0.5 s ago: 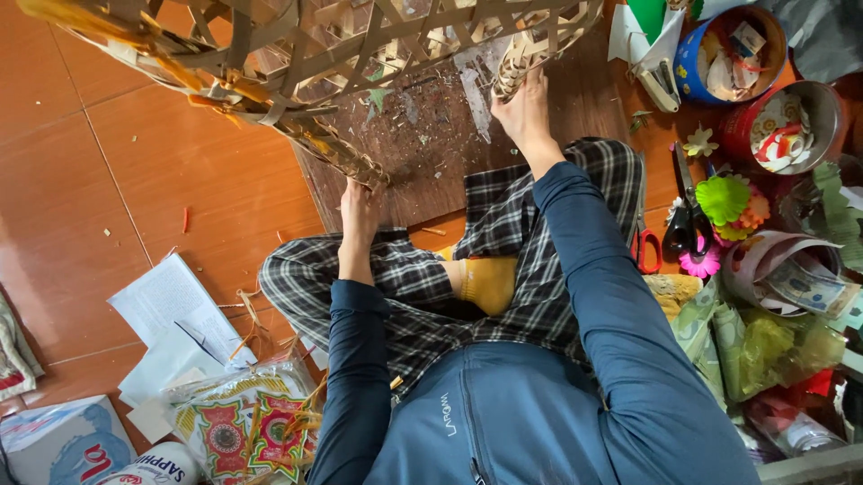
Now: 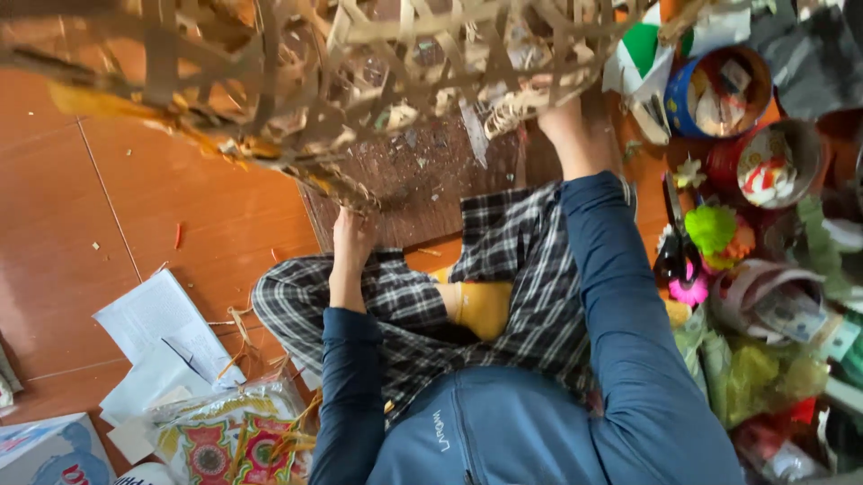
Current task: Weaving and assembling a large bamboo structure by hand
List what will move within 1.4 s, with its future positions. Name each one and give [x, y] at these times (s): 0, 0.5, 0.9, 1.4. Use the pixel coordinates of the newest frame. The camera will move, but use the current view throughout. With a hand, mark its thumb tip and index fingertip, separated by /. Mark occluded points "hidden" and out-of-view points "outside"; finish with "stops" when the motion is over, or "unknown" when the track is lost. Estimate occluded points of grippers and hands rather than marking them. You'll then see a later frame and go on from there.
woven bamboo horse frame: [378, 67] [377, 138] [378, 149] [380, 101]
left hand: [370, 214]/[364, 195] [366, 261]/[364, 267] [372, 264]/[370, 269] [372, 253]/[365, 238]
right hand: [518, 126]/[522, 80] [499, 98]/[499, 58] [540, 117]/[541, 86] [507, 133]/[508, 113]

